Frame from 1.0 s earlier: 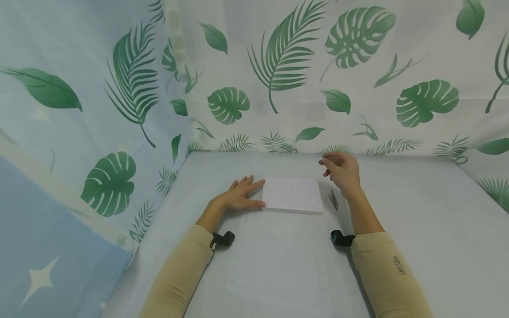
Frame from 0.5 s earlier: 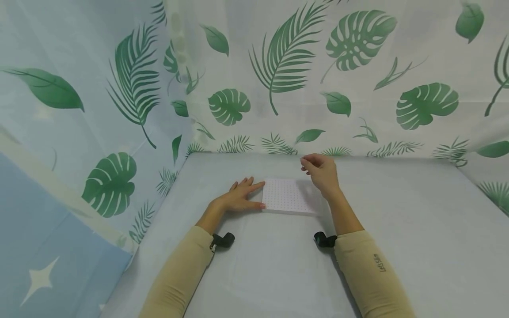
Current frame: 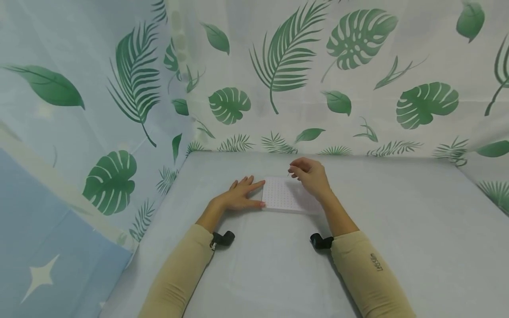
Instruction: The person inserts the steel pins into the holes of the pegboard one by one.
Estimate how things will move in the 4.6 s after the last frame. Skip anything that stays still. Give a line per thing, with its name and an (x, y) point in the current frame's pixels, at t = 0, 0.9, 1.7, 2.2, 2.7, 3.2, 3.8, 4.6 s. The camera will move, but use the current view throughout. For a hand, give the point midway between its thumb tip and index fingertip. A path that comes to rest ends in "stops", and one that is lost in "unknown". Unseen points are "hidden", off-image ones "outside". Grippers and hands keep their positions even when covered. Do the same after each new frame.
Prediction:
thin steel pin: (289, 170) (276, 181) stops
right hand: (299, 167) (285, 176) (283, 178) (282, 180) (283, 181) (289, 179) (305, 174) (334, 176)

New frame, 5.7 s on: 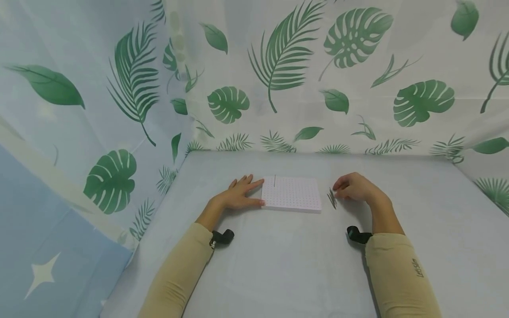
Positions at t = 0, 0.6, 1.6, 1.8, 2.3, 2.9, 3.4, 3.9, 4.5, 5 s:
thin steel pin: hidden hidden hidden hidden (336, 193) (335, 190) (338, 176) (329, 164) (311, 159) (288, 159)
right hand: (342, 193) (342, 193) (341, 193) (341, 193) (344, 193) (345, 191) (346, 175) (337, 164) (319, 156) (296, 157)

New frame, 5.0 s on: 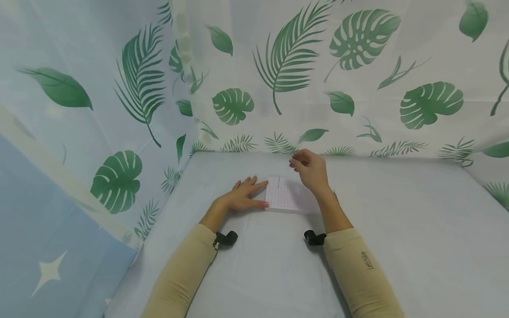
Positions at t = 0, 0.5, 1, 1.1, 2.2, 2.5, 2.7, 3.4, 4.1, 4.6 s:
thin steel pin: (292, 161) (288, 173) (283, 182) stops
right hand: (300, 159) (297, 168) (292, 176) (291, 177) (289, 183) (289, 183) (289, 183) (312, 174) (334, 173) (345, 186)

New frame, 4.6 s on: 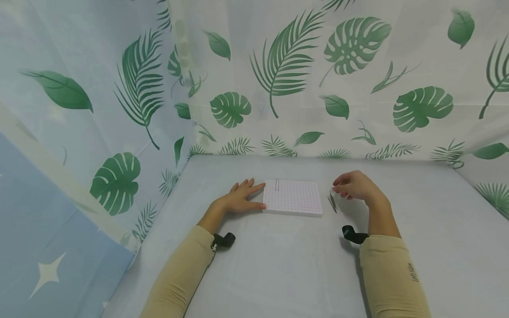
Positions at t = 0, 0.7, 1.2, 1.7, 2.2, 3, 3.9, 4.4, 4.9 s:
thin steel pin: hidden hidden hidden (335, 199) (335, 196) (341, 186) (326, 169) (307, 169) (293, 175)
right hand: (341, 187) (342, 198) (342, 198) (342, 199) (344, 198) (347, 183) (334, 168) (315, 167) (303, 171)

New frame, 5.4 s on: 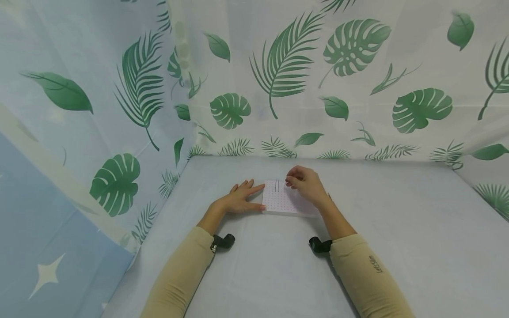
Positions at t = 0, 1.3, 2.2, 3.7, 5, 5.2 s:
right hand: (295, 178) (291, 183) (289, 185) (292, 185) (334, 176) (336, 180)

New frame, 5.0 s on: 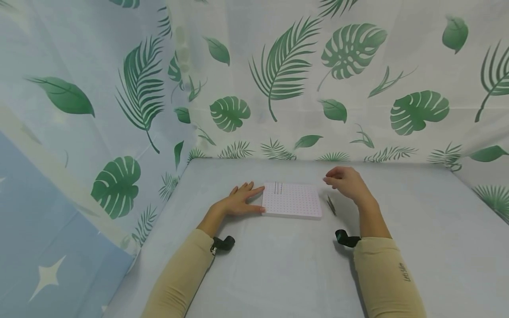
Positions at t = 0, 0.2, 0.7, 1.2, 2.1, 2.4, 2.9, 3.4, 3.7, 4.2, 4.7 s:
thin steel pin: hidden hidden (331, 203) (331, 202) (331, 197) (332, 191) (330, 181) (317, 176) (309, 174) (300, 176) (292, 180)
right hand: (333, 178) (336, 182) (339, 196) (339, 198) (341, 196) (342, 192) (338, 179) (325, 174) (317, 172) (309, 172) (302, 176)

